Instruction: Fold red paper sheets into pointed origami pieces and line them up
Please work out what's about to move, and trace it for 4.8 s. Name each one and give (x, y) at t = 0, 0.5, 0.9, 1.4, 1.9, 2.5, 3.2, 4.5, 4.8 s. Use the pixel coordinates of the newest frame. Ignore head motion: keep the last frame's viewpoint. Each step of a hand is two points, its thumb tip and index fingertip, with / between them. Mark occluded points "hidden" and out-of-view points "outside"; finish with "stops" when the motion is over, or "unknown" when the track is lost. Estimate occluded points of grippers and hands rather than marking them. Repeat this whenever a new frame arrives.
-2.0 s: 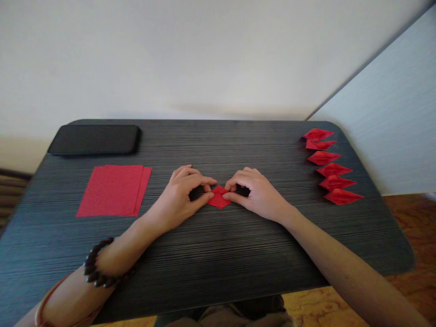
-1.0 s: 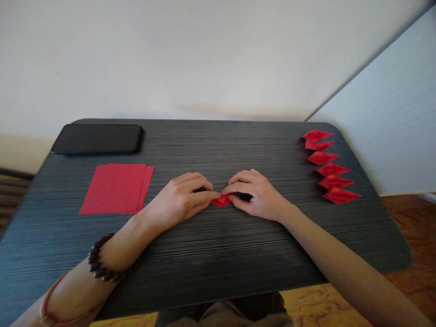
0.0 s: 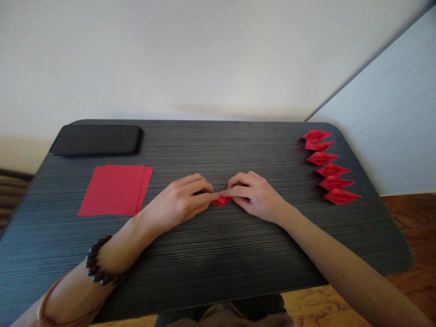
left hand: (211, 201)/(218, 200) (209, 201)/(216, 202) (210, 203)/(216, 204) (210, 201)/(215, 202) (209, 201)/(217, 202) (205, 201)/(218, 203) (216, 197)/(220, 191) (216, 188)/(217, 178) (224, 199)/(224, 193)
right hand: (231, 195)/(222, 196) (231, 198)/(222, 198) (231, 201)/(224, 201) (234, 200)/(228, 202) (228, 191)/(229, 191) (226, 196)/(228, 189) (225, 195)/(227, 190) (230, 191)/(230, 200) (228, 192)/(231, 200)

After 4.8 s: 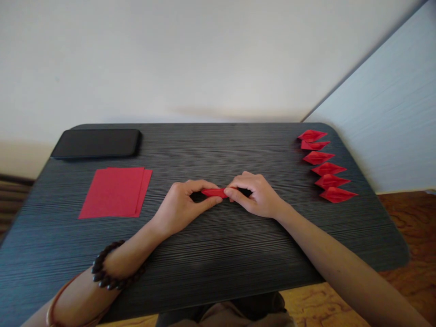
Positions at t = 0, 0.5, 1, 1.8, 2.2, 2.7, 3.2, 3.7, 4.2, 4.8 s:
left hand: (221, 199)/(222, 193) (216, 190)/(220, 197) (222, 198)/(221, 190) (214, 195)/(225, 197) (207, 176)/(209, 173) (213, 182)/(218, 182) (216, 185)/(220, 182) (210, 189)/(208, 189) (205, 190)/(200, 198) (208, 189)/(208, 189)
right hand: (226, 192)/(229, 200) (226, 193)/(234, 204) (226, 192)/(231, 202) (229, 197)/(235, 213) (231, 185)/(234, 198) (212, 209)/(219, 201) (219, 197)/(226, 205) (223, 191)/(226, 199) (225, 188)/(231, 198) (221, 194)/(229, 203)

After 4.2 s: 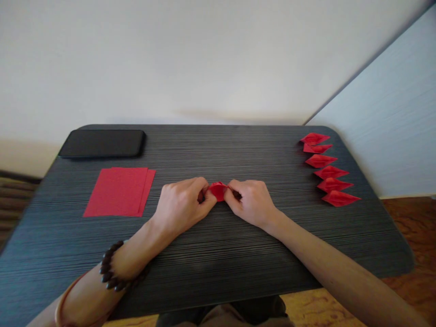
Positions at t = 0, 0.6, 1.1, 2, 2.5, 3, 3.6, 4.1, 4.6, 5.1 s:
left hand: (207, 191)/(202, 199) (210, 190)/(210, 190) (208, 190)/(210, 186) (214, 183)/(218, 175) (223, 192)/(225, 181) (212, 192)/(215, 179) (206, 192)/(211, 186) (209, 193)/(216, 188) (209, 192)/(214, 188) (216, 189)/(218, 183)
right hand: (227, 189)/(232, 199) (222, 195)/(230, 204) (221, 197)/(228, 204) (227, 188)/(232, 195) (226, 188)/(232, 194) (224, 194)/(228, 199) (223, 196)/(226, 203) (224, 196)/(227, 203) (223, 197)/(227, 204) (225, 193)/(230, 201)

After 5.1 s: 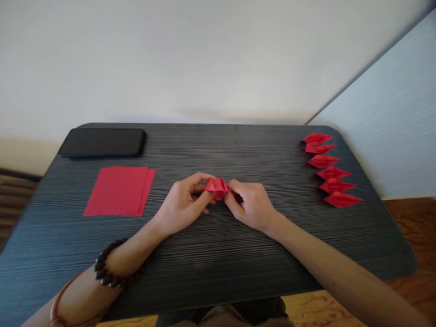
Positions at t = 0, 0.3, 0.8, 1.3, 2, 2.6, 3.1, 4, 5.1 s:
folded red origami paper: (217, 187) (220, 187) (218, 190) (218, 197) (218, 197) (218, 192) (220, 199) (216, 183) (218, 183)
left hand: (217, 189)/(219, 183) (220, 187)/(223, 184) (220, 192)/(221, 188) (221, 190)/(222, 198) (226, 205)/(217, 206) (227, 201)/(223, 208) (220, 191)/(221, 195) (206, 174)/(209, 173) (215, 193)/(207, 189)
right hand: (226, 193)/(231, 201) (227, 193)/(231, 200) (225, 201)/(229, 199) (223, 198)/(231, 205) (224, 196)/(225, 201) (226, 190)/(226, 198) (225, 194)/(225, 202) (231, 183)/(228, 185) (234, 185)/(233, 178)

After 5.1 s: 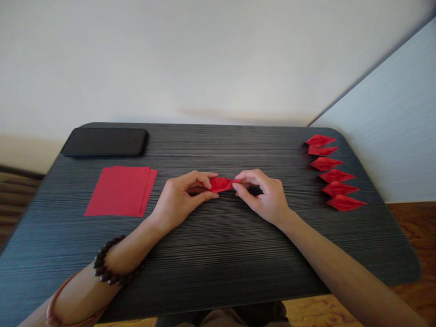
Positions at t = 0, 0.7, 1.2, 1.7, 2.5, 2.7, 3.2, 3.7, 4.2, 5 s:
folded red origami paper: (221, 184) (222, 186) (220, 187) (221, 187) (222, 193) stops
left hand: (218, 195)/(210, 191) (215, 189)/(207, 190) (216, 191)/(210, 183) (216, 187)/(210, 184) (215, 192)/(216, 190) (214, 193)/(220, 194) (213, 193)/(217, 191) (214, 193)/(216, 191) (216, 195)/(216, 194) (216, 196)/(213, 194)
right hand: (237, 187)/(236, 180) (234, 187)/(236, 190) (229, 194)/(236, 191) (230, 189)/(234, 181) (227, 190)/(230, 189) (228, 190)/(230, 191) (232, 190)/(234, 191) (233, 186)/(235, 184) (223, 191)/(229, 185) (227, 191)/(233, 183)

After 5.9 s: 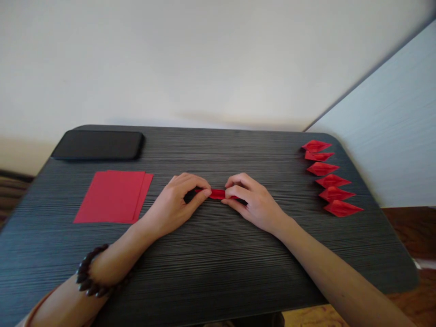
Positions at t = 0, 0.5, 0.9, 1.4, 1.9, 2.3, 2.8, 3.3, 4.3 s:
left hand: (209, 192)/(211, 192) (208, 194)/(210, 191) (209, 196)/(212, 196) (215, 204)/(217, 187) (213, 194)/(217, 203) (209, 194)/(211, 190) (216, 200)/(217, 200) (210, 193)/(213, 188) (205, 195)/(212, 196)
right hand: (225, 200)/(227, 201) (228, 196)/(226, 196) (229, 194)/(225, 195) (226, 199)/(228, 194) (225, 197)/(226, 190) (227, 198)/(228, 190) (223, 201)/(223, 198) (228, 196)/(226, 197) (230, 198)/(226, 199)

